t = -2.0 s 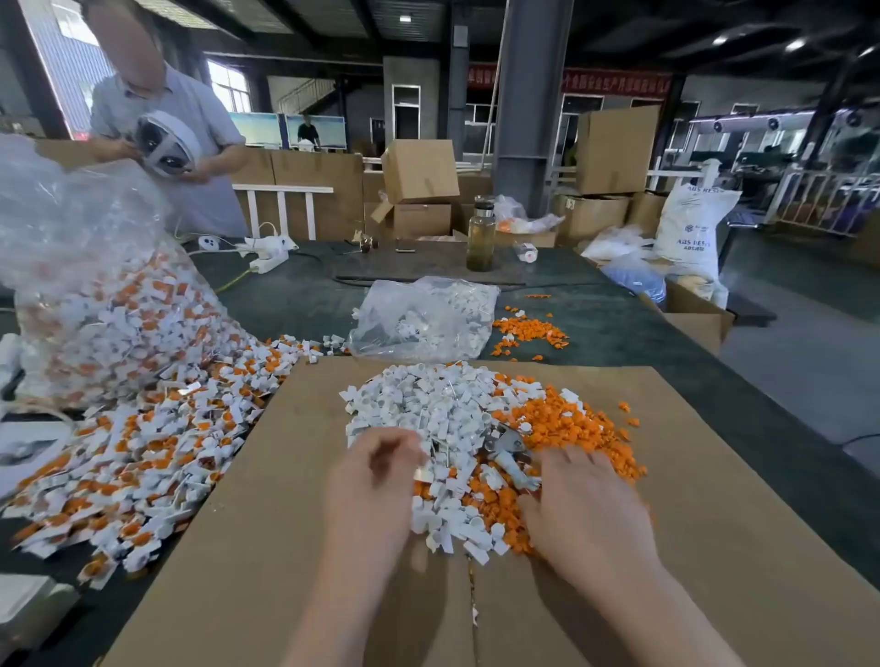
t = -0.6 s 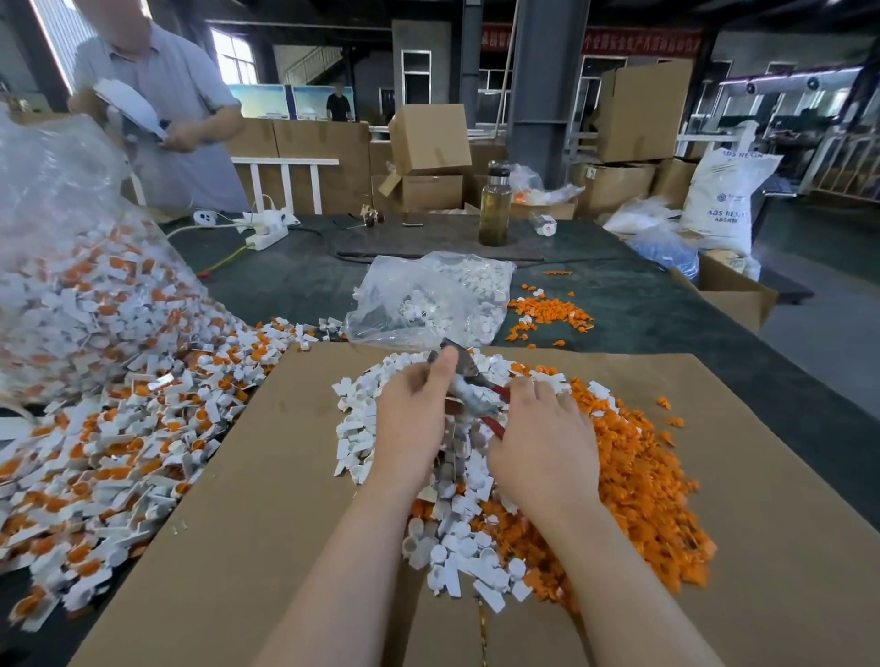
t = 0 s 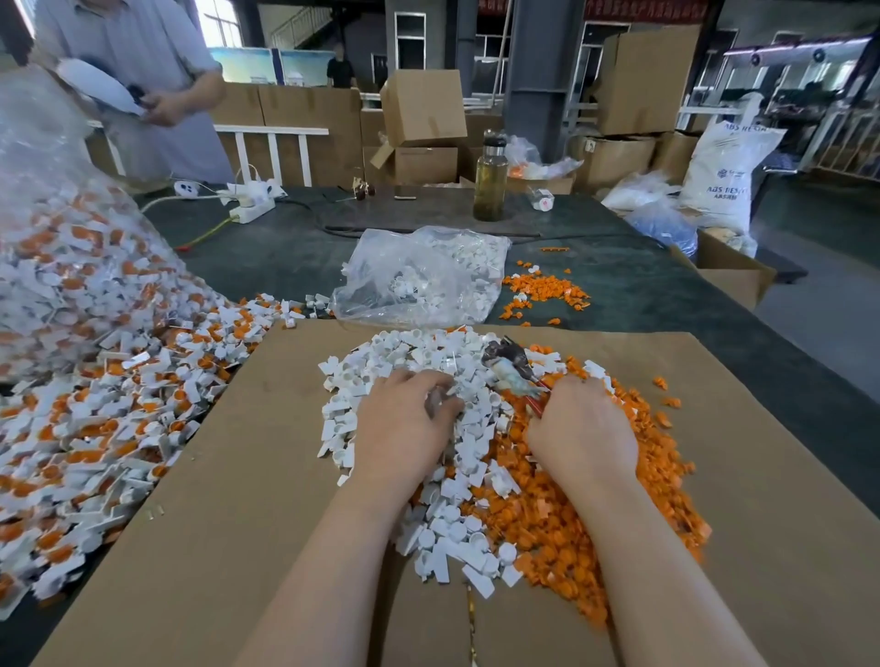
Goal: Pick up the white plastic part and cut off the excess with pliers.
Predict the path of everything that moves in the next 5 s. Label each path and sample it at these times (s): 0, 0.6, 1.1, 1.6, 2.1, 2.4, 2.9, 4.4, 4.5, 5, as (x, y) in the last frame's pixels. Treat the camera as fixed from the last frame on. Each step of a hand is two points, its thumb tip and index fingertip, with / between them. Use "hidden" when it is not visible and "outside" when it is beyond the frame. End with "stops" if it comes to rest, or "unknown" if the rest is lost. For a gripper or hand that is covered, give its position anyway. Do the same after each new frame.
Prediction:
red-handled pliers wrapped in tape: (514, 377) (497, 371) (499, 376) (526, 362) (520, 360) (508, 333) (504, 323) (498, 325) stops
small white plastic part: hidden hidden (437, 389) (436, 378) (444, 366) (458, 367) (476, 378) (474, 365) (474, 365) (480, 373)
left hand: (461, 392)/(454, 376) (462, 381)/(456, 368) (454, 383)/(457, 383) (448, 367)/(449, 368) (450, 364)/(446, 350) (461, 363)/(466, 354) (487, 378)/(491, 368) (481, 361)/(480, 358) (482, 363)/(482, 358) (483, 374)/(492, 366)
right hand: (544, 408)/(561, 394) (533, 403)/(537, 395) (528, 403)/(538, 398) (553, 395)/(567, 394) (535, 384)/(551, 383) (507, 376)/(511, 369) (495, 364)/(497, 355) (491, 367)/(508, 349) stops

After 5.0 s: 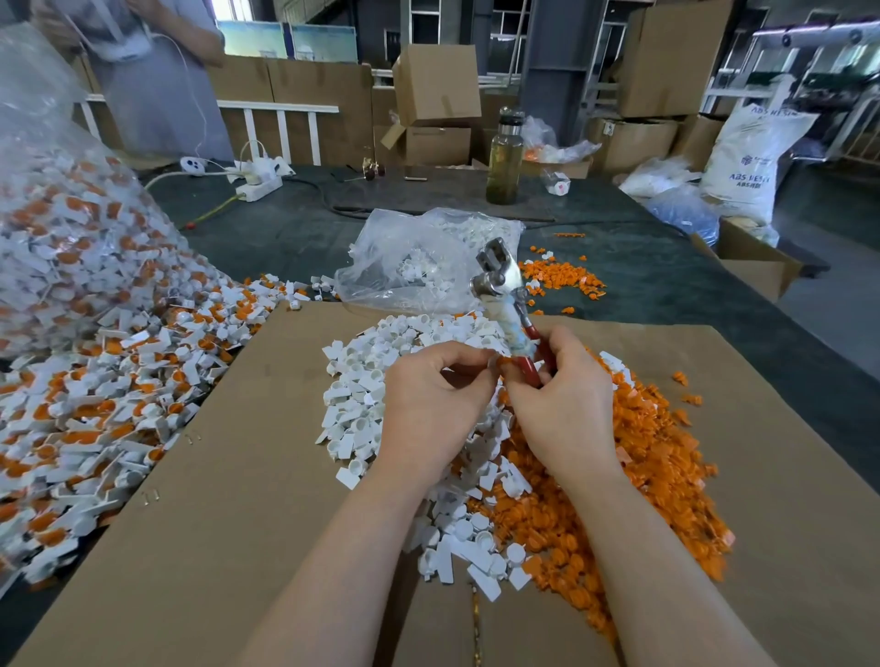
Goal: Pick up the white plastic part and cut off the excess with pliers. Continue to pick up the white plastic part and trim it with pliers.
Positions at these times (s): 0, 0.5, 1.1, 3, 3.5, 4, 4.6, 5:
red-handled pliers wrapped in tape: (509, 314) (498, 314) (494, 353) (558, 356) (538, 371) (545, 340) (544, 315) (537, 307)
small white plastic part: (491, 363) (473, 352) (431, 328) hidden hidden hidden hidden hidden
small white plastic part: hidden hidden hidden hidden hidden (414, 364) (441, 346) (443, 342)
small orange plastic cap: (499, 363) (486, 355) (445, 327) hidden hidden hidden hidden hidden
left hand: (495, 364)/(504, 356) (483, 349)/(478, 347) (440, 332)/(436, 328) unknown
right hand: (504, 358)/(515, 333) (500, 362)/(499, 334) (490, 405)/(501, 397) (577, 387)/(588, 397) (568, 408)/(577, 409) (555, 374)/(564, 377) (536, 355)/(538, 347) (524, 349)/(528, 343)

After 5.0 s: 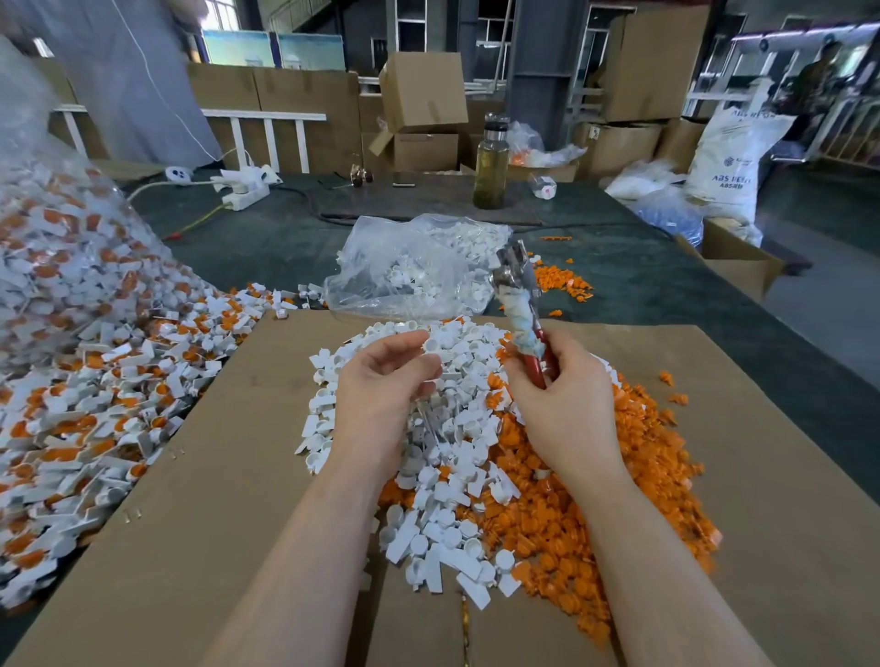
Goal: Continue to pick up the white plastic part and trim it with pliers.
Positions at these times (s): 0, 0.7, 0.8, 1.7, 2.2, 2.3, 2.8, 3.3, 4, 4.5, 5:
red-handled pliers wrapped in tape: (521, 311) (511, 314) (508, 316) (502, 316) (498, 331) (496, 342) (473, 364) (469, 372) (459, 379) (528, 364) (527, 379)
small white plastic part: (429, 348) (458, 361) (460, 360) (468, 353) (442, 344) (427, 337) (415, 331) (411, 331) (372, 325) hidden hidden
small orange plastic cap: hidden (483, 359) (482, 361) (481, 360) (454, 347) (439, 340) (427, 334) (423, 335) (384, 327) hidden hidden
left hand: (438, 361)/(431, 337) (464, 364)/(468, 342) (467, 363)/(467, 338) (475, 357)/(472, 333) (450, 349)/(437, 327) (436, 344)/(423, 322) (421, 339)/(408, 314) (418, 339)/(404, 316) (372, 330)/(358, 316) (236, 364)/(242, 364) (351, 346)/(338, 337)
right hand: (509, 354)/(514, 348) (489, 359)/(507, 337) (486, 361)/(507, 339) (494, 363)/(499, 341) (497, 383)/(494, 371) (497, 394)/(509, 392) (480, 422)/(485, 400) (482, 416)/(483, 418) (476, 416)/(494, 420) (549, 401)/(560, 405) (553, 416)/(568, 416)

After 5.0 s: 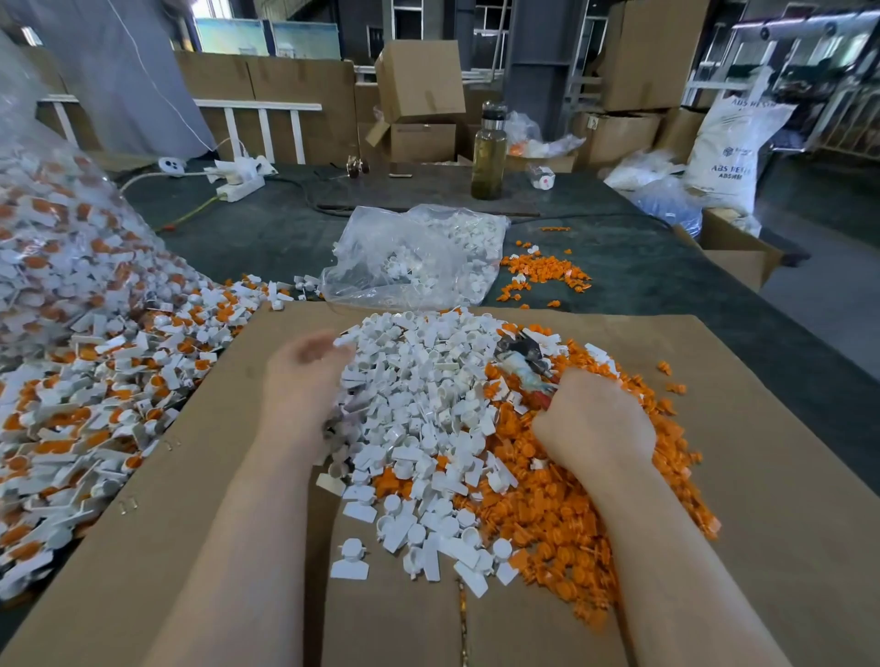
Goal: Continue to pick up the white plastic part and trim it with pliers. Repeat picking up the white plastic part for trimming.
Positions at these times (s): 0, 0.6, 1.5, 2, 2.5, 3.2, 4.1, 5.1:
red-handled pliers wrapped in tape: (524, 369) (525, 370) (524, 314) (525, 301) (528, 295) (517, 300) (487, 328) (504, 304)
small white plastic part: hidden hidden (447, 334) (443, 346) (465, 344) (479, 337) (434, 326) (467, 341)
small orange plastic cap: hidden hidden hidden (504, 345) (490, 343) (494, 337) (449, 326) (479, 343)
left hand: (347, 336)/(333, 327) (413, 368)/(416, 364) (448, 337)/(455, 335) (461, 360)/(457, 324) (476, 353)/(465, 332) (490, 351)/(482, 340) (444, 332)/(439, 328) (477, 343)/(470, 341)
right hand: (550, 405)/(565, 406) (549, 405)/(562, 399) (515, 352)/(521, 370) (504, 344)/(506, 346) (496, 338)/(501, 333) (494, 339)/(505, 334) (482, 391)/(481, 378) (483, 343)/(489, 358)

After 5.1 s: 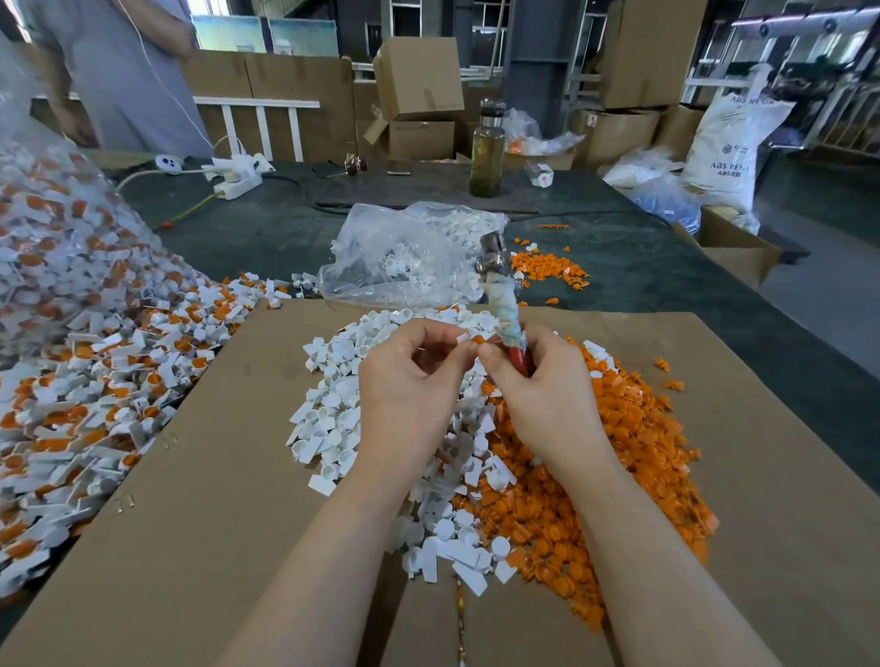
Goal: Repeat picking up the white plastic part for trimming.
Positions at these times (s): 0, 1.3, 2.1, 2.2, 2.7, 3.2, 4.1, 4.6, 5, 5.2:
red-handled pliers wrapped in tape: (502, 301) (464, 352) (527, 350) (531, 350) (525, 365) (516, 364) (522, 310) (509, 304) (498, 306) (499, 307)
small white plastic part: (465, 338) (408, 319) hidden hidden hidden hidden hidden hidden hidden hidden
small white plastic part: hidden hidden hidden hidden hidden (395, 387) (436, 346) (459, 343) (468, 348) (476, 356)
small orange plastic cap: (477, 340) (420, 319) hidden hidden hidden hidden hidden hidden hidden hidden
left hand: (475, 340)/(467, 337) (417, 328)/(414, 322) (213, 365)/(216, 350) (216, 361)/(216, 348) (409, 378)/(398, 379) (419, 378)/(410, 385) (439, 339)/(427, 337) (470, 354)/(452, 330) (478, 343)/(480, 340) (482, 354)/(492, 345)
right hand: (481, 340)/(487, 355) (489, 407)/(481, 408) (548, 388)/(556, 396) (555, 394)/(563, 396) (553, 403)/(560, 398) (541, 396)/(550, 388) (516, 349)/(520, 339) (491, 350)/(506, 327) (487, 359)/(502, 329) (496, 360)/(506, 329)

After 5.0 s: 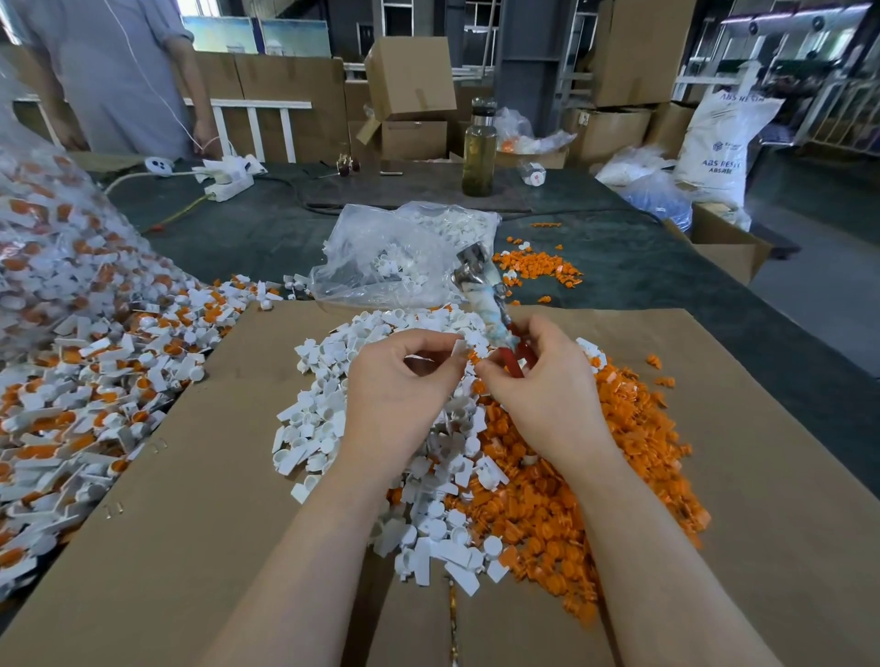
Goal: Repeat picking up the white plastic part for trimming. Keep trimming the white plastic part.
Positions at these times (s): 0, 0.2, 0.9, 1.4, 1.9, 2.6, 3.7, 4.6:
red-handled pliers wrapped in tape: (488, 305) (490, 306) (484, 308) (492, 295) (495, 295) (486, 295) (464, 344) (492, 296)
small white plastic part: (458, 348) (466, 355) (473, 367) (458, 338) (461, 343) (448, 339) (398, 313) (456, 334)
small orange plastic cap: (473, 358) (478, 359) (474, 351) (470, 344) (473, 347) (460, 345) (413, 313) (470, 337)
left hand: (468, 343)/(469, 339) (473, 353)/(481, 344) (475, 369)/(487, 355) (468, 346)/(462, 332) (467, 355)/(468, 335) (457, 343)/(450, 337) (411, 322)/(404, 315) (462, 338)/(459, 331)
right hand: (477, 358)/(492, 328) (487, 359)/(497, 328) (485, 363)/(494, 328) (473, 345)/(492, 317) (475, 342)/(496, 322) (479, 346)/(485, 318) (454, 400)/(473, 387) (470, 335)/(477, 346)

